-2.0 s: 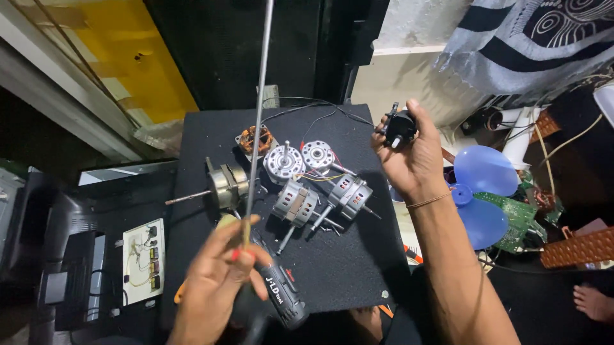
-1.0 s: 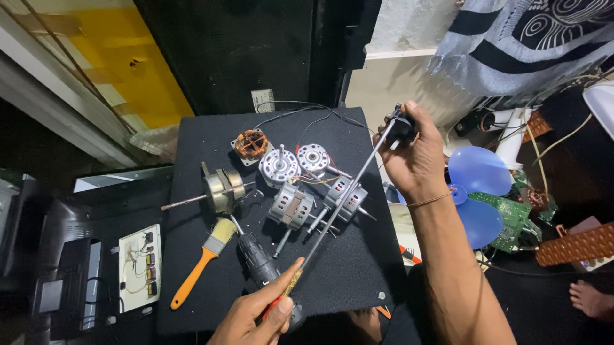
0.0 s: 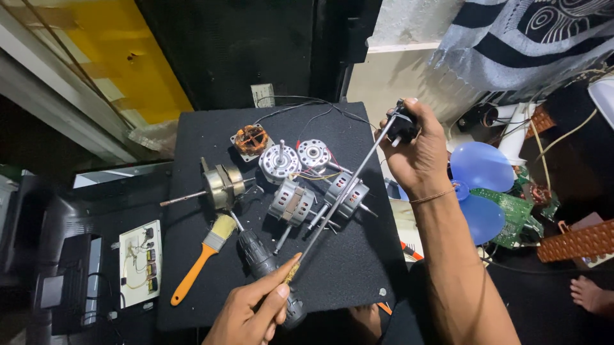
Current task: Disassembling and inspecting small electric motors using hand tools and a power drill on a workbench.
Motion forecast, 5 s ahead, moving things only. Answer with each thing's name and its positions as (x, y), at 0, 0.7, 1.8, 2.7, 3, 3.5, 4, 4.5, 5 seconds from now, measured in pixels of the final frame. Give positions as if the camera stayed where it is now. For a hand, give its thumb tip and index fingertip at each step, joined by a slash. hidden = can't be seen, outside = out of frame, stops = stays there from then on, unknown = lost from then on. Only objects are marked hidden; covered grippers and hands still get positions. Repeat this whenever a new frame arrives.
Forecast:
long screwdriver with red and black handle: (328, 218) (328, 217) (321, 216) (315, 229) (319, 230) (309, 237) (249, 181) (223, 167) (250, 167)
small black plastic gearbox: (403, 125) (404, 124) (393, 127) (395, 130) (386, 134) (373, 140) (391, 129) (342, 139) (314, 162)
left hand: (285, 285)/(300, 255) (285, 284)/(302, 254) (275, 286)/(290, 254) (264, 311)/(293, 272) (280, 313)/(294, 273) (283, 318)/(288, 271) (239, 267)/(241, 222) (264, 225)/(245, 236) (285, 227)/(268, 236)
right hand: (406, 102)/(406, 104) (407, 102)/(410, 103) (393, 115)/(399, 116) (394, 113)/(396, 115) (382, 121)/(392, 125) (371, 127)/(380, 130) (398, 107)/(398, 114) (355, 120)/(343, 124) (326, 137)/(303, 154)

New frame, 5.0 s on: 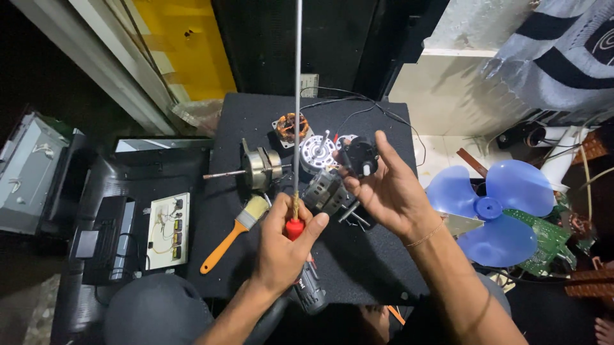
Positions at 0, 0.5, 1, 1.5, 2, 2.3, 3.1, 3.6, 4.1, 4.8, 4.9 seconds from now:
long screwdriver with red and black handle: (296, 153) (289, 150) (268, 148) (259, 147) (256, 144) (243, 147) (234, 152) (217, 150) (231, 149) (226, 148) (240, 148)
small black plastic gearbox: (359, 156) (347, 149) (320, 178) (306, 187) (311, 187) (308, 186) (303, 189) (309, 184) (306, 191) (321, 178) (319, 181)
left hand: (323, 216)/(304, 222) (318, 215)/(301, 221) (309, 205)/(289, 202) (301, 195)/(281, 195) (292, 193)/(278, 198) (290, 193)/(273, 195) (284, 191)/(262, 193) (283, 189)/(257, 192) (290, 195)/(263, 202) (293, 194)/(266, 202) (300, 199)/(272, 204)
right hand: (375, 134)/(348, 147) (351, 169)/(353, 132) (315, 205)/(319, 164) (308, 201)/(302, 183) (311, 206)/(307, 173) (307, 207)/(308, 166) (306, 210)/(306, 171) (312, 203)/(315, 162) (317, 209)/(312, 171) (324, 198)/(333, 161) (319, 201)/(332, 164)

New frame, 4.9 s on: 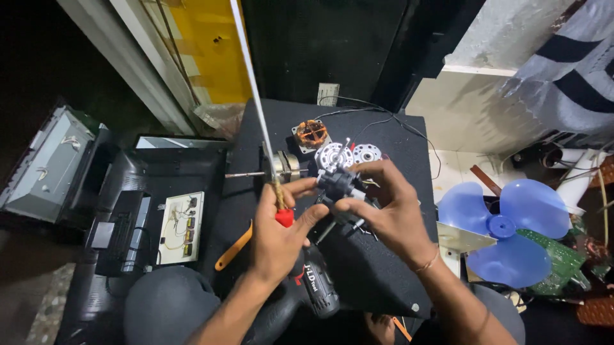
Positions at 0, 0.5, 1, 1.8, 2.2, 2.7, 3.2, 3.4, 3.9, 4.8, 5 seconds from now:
long screwdriver with red and black handle: (268, 149) (266, 149) (273, 151) (282, 153) (301, 156) (310, 157) (291, 155) (292, 156) (293, 157) (275, 155) (261, 153)
small black plastic gearbox: (340, 186) (330, 190) (333, 197) (356, 175) (363, 170) (332, 192) (326, 192) (328, 191) (326, 197) (381, 158) (431, 144)
left hand: (322, 201)/(294, 204) (325, 204)/(292, 206) (323, 202)/(295, 208) (324, 205)/(300, 213) (330, 212)/(309, 220) (327, 210)/(313, 211) (322, 210)/(305, 206) (317, 209)/(304, 202) (323, 207)/(305, 209) (306, 198)/(289, 214) (295, 193)/(281, 209)
right hand: (339, 205)/(354, 170) (325, 219)/(333, 167) (328, 218)/(322, 175) (380, 165)/(351, 156) (388, 160)/(362, 146) (354, 181)/(331, 168) (331, 214)/(321, 169) (332, 213)/(324, 166) (325, 220)/(325, 180) (360, 172)/(375, 146) (411, 149)/(433, 131)

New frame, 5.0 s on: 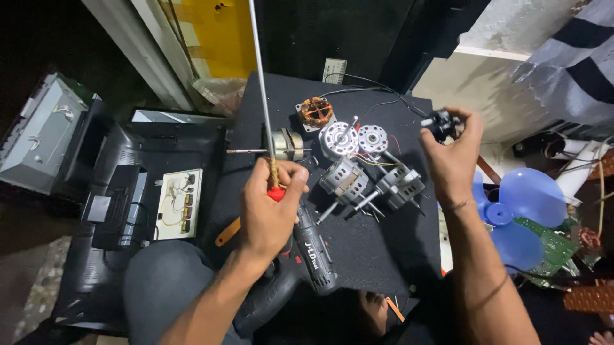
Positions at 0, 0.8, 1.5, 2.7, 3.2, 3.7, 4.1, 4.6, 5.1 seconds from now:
long screwdriver with red and black handle: (268, 127) (276, 127) (312, 148) (295, 134) (293, 133) (305, 135) (318, 137) stops
small black plastic gearbox: (441, 126) (413, 138) (415, 136) (410, 133) stops
silver vented fan motor: (401, 185) (401, 185) (401, 185) (401, 185) (401, 185) (401, 185) (401, 185) (409, 184) (417, 188)
left hand: (302, 170)/(287, 185) (304, 180)/(293, 185) (308, 191)/(302, 187) (290, 168)/(291, 166) (289, 167)/(289, 168) (297, 171)/(295, 172) (305, 176)/(303, 175) (311, 179)/(307, 179) (309, 179)/(306, 178)
right hand: (420, 131)/(445, 113) (404, 144)/(413, 130) (407, 140)/(422, 125) (384, 156)/(389, 154) (382, 157)/(390, 156) (422, 138)/(412, 116) (435, 148)/(426, 116) (376, 202)/(395, 166) (395, 201)/(402, 159)

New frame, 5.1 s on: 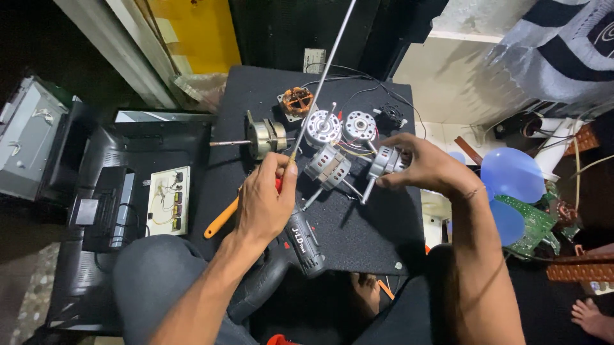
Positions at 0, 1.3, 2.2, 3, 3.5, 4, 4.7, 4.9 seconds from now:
long screwdriver with red and black handle: (303, 127) (330, 140) (324, 137) (315, 135) (229, 113) (243, 115) (276, 127) (289, 141)
silver vented fan motor: (388, 164) (382, 164) (375, 166) (375, 166) (368, 169) stops
left hand: (293, 167)/(290, 167) (307, 179)/(304, 177) (306, 176)/(302, 173) (300, 171)/(299, 168) (237, 144)/(243, 143) (251, 147)/(252, 144) (272, 164)/(269, 159) (280, 172)/(278, 168)
right hand: (377, 184)/(383, 144) (372, 163)/(366, 142) (352, 134)/(352, 127) (373, 146)/(365, 139) (357, 174)/(358, 154) stops

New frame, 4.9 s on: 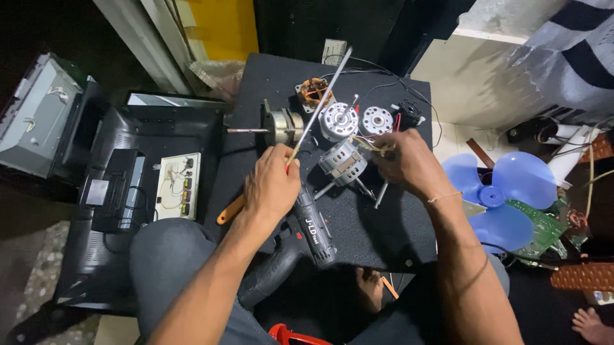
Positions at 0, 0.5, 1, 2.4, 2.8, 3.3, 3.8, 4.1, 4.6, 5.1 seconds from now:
silver vented fan motor: (387, 166) (404, 181) (406, 190) (345, 175) (337, 175) (336, 173) (336, 173) (335, 172) (337, 174) (331, 164)
left hand: (295, 163)/(293, 159) (296, 170)/(292, 162) (302, 170)/(292, 162) (365, 204)/(327, 166) (359, 199)/(311, 161) (359, 194)/(311, 154) (354, 190)/(311, 153) (355, 189)/(312, 152) (348, 193)/(318, 154) (332, 177)/(332, 161)
right hand: (372, 165)/(372, 150) (395, 182)/(392, 154) (412, 191)/(390, 168) (391, 155)/(373, 140) (365, 170)/(348, 151) (368, 174)/(348, 145) (365, 183)/(348, 144) (364, 183)/(347, 144) (362, 181)/(344, 146) (358, 192)/(346, 144)

